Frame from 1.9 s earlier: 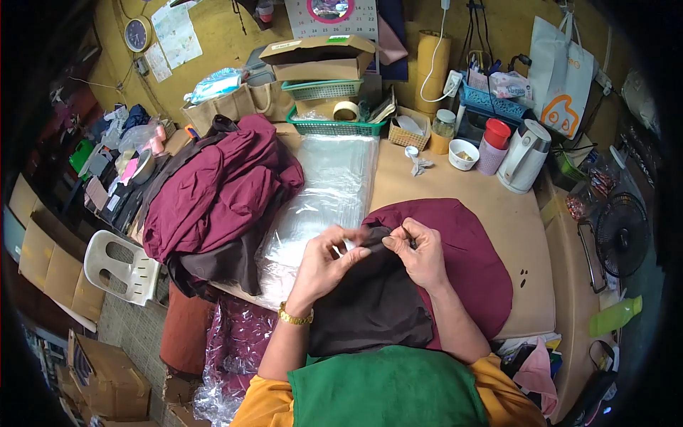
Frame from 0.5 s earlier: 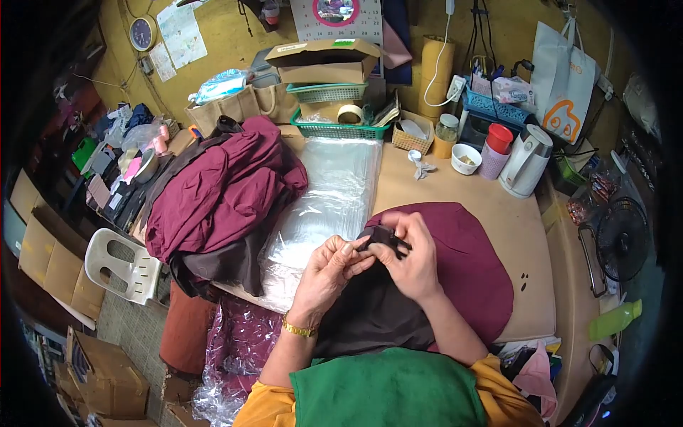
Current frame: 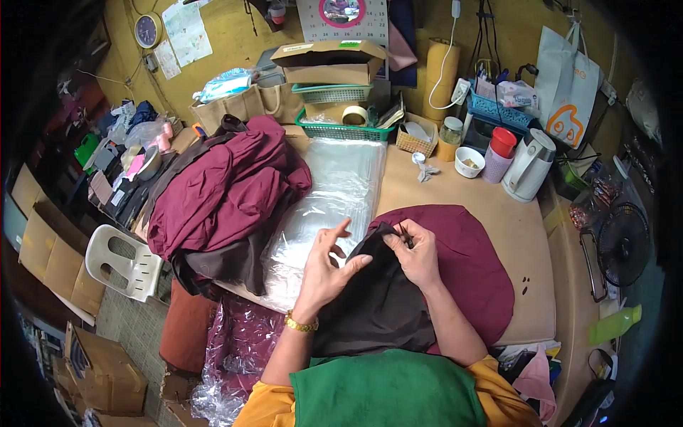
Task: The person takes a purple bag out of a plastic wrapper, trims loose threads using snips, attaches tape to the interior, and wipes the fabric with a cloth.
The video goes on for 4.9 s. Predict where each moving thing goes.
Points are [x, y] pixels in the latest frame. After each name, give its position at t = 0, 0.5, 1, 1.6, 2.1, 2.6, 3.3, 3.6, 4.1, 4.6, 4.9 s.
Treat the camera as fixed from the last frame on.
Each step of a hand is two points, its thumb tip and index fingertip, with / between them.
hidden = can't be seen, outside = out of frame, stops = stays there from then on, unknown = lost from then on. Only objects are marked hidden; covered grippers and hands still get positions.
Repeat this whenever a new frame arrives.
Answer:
purple bag with dark brown lining: [414, 284] [417, 283] [416, 282] [415, 281] [431, 270] [435, 267] [440, 269] [438, 270] stops
black thread snips: [406, 236] [404, 246] [403, 241] [409, 237] [434, 211] [398, 215] [399, 226] [390, 205] [377, 237] [394, 221] [380, 240]
left hand: [364, 257]/[350, 219] [357, 237]/[360, 237] [343, 234]/[349, 242] [340, 234]/[348, 245] [368, 269]/[342, 244] [293, 226]/[297, 243] [368, 251]/[361, 254] [367, 258]/[359, 258] [377, 261]/[375, 256] [351, 251]/[356, 260] [343, 251]/[349, 253]
right hand: [386, 233]/[392, 239] [382, 241]/[390, 245] [380, 240]/[388, 239] [390, 231]/[399, 224] [429, 214]/[432, 217] [394, 215]/[397, 220] [385, 223]/[391, 208] [373, 209]/[379, 212] [370, 236]/[369, 236] [373, 234]/[382, 222] [378, 248]/[383, 229]

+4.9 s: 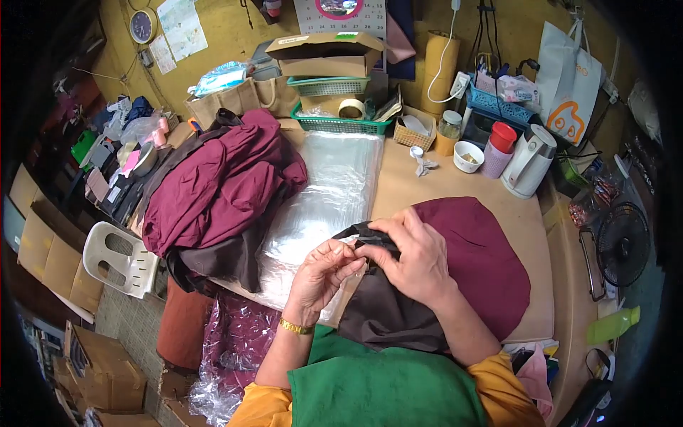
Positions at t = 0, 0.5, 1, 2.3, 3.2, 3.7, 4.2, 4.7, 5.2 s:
purple bag with dark brown lining: [435, 274] [438, 276] [434, 273] [437, 265] [454, 247] [442, 228] [445, 228] [443, 226] [448, 229]
black thread snips: [376, 238] [365, 250] [395, 218] [404, 210] hidden hidden [376, 249] [374, 265] [374, 271]
left hand: [337, 249]/[343, 251] [343, 252]/[351, 256] [349, 271]/[340, 269] [360, 255]/[355, 263] [382, 270]/[364, 256] [353, 279]/[350, 283] [364, 267]/[360, 253] [339, 261]/[346, 271] [349, 267]/[355, 273]
right hand: [374, 246]/[379, 226] [373, 257]/[373, 244] [386, 216]/[387, 219] [401, 205]/[405, 208] [400, 254]/[396, 234] [355, 262]/[356, 260] [369, 245]/[376, 247] [376, 271]/[378, 255] [372, 271]/[379, 267]

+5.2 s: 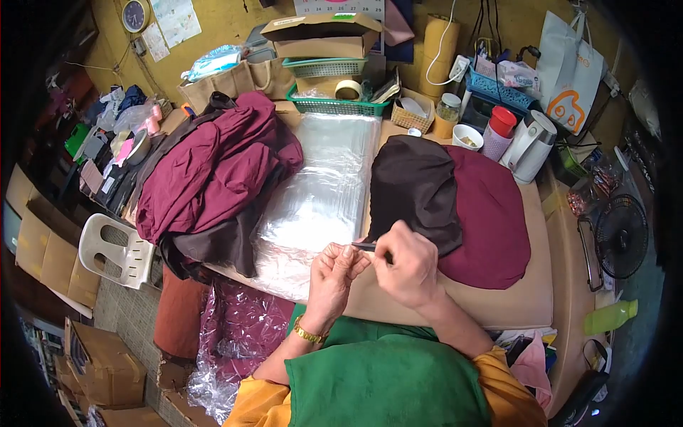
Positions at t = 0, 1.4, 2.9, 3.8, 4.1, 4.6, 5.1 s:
purple bag with dark brown lining: [450, 209] [444, 209] [439, 225] [374, 237] [390, 237] [388, 244] [389, 243]
black thread snips: [374, 252] [373, 259] [380, 291] [456, 184] [484, 215] [444, 169] [461, 186]
left hand: [348, 248]/[354, 254] [343, 246]/[347, 242] [323, 255]/[305, 237] [279, 249]/[270, 216] [390, 310]/[398, 272] [316, 316]/[340, 298] [354, 327]/[362, 287]
right hand: [372, 253]/[379, 248] [366, 257]/[368, 249] [375, 296]/[376, 288] [438, 190]/[442, 198] [466, 220]/[460, 219] [438, 168]/[440, 161] [457, 186]/[465, 181]

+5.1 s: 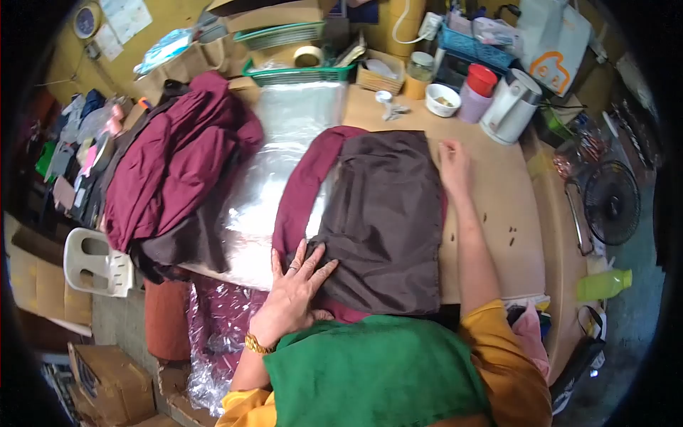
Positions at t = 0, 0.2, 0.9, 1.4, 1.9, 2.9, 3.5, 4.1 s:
purple bag with dark brown lining: [363, 221] [363, 225] [366, 226] [286, 159] [316, 208] [408, 224] [378, 244] [361, 201]
left hand: [334, 317]/[338, 273] [350, 287]/[362, 269] [310, 241]/[310, 216] [303, 130]/[309, 92] [305, 206]/[318, 180] [427, 307]/[423, 304] [326, 199]/[329, 198] [381, 268]/[407, 230]
right hand: [435, 150]/[443, 144] [412, 168]/[418, 164] [371, 190]/[369, 174] [469, 179]/[469, 153] [380, 249]/[376, 238] [355, 197]/[351, 178] [455, 274]/[441, 241] [367, 202]/[364, 183]

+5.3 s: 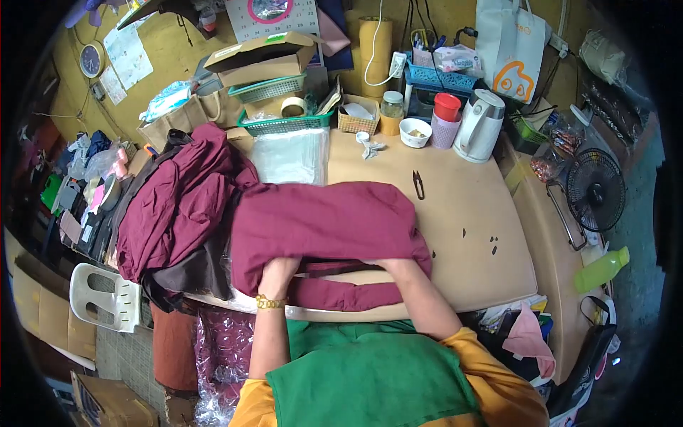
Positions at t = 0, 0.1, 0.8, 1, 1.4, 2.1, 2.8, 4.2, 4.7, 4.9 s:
purple bag with dark brown lining: [329, 235] [325, 216] [324, 226] [335, 233] [332, 235] [328, 215] [336, 214] [355, 218] [351, 223] [336, 230]
left hand: [302, 248]/[297, 237] [303, 252]/[294, 235] [260, 261]/[268, 263] [330, 282]/[333, 272] [330, 293]/[325, 276] [304, 246]/[286, 243] [330, 244]/[324, 235] [313, 283]/[306, 287] [308, 290]/[301, 289] [274, 293]/[268, 293]
right hand: [350, 224]/[357, 200] [351, 220]/[358, 197] [353, 269]/[353, 241] [413, 306]/[413, 296] [361, 272]/[361, 259] [363, 238]/[379, 221] [341, 227]/[338, 211] [321, 290]/[324, 282] [356, 258]/[354, 257] [425, 228]/[423, 230]

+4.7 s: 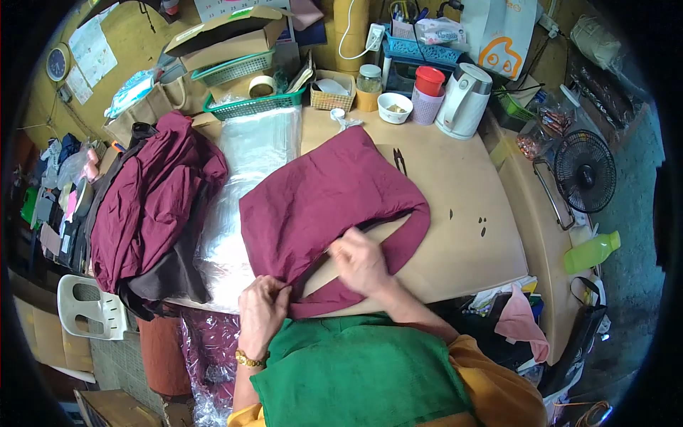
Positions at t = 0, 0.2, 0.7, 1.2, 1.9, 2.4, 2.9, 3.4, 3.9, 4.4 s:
purple bag with dark brown lining: [329, 211] [312, 221] [325, 244] [324, 234] [309, 211] [301, 215] [303, 219] [302, 218] [300, 215] [300, 212]
left hand: [288, 289]/[279, 289] [251, 295]/[244, 296] [241, 220]/[237, 204] [223, 194]/[227, 204] [282, 239]/[276, 223] [353, 258]/[347, 257] [352, 234]/[347, 243] [344, 225]/[343, 233] [351, 224]/[345, 231] [365, 283]/[349, 250]
right hand: [336, 250]/[335, 250] [411, 213]/[409, 215] [377, 174]/[376, 173] [393, 142]/[394, 149] [412, 235]/[409, 233] [392, 237]/[383, 244] [390, 232]/[392, 247] [386, 230]/[382, 252] [366, 243]/[359, 241] [378, 220]/[371, 221]

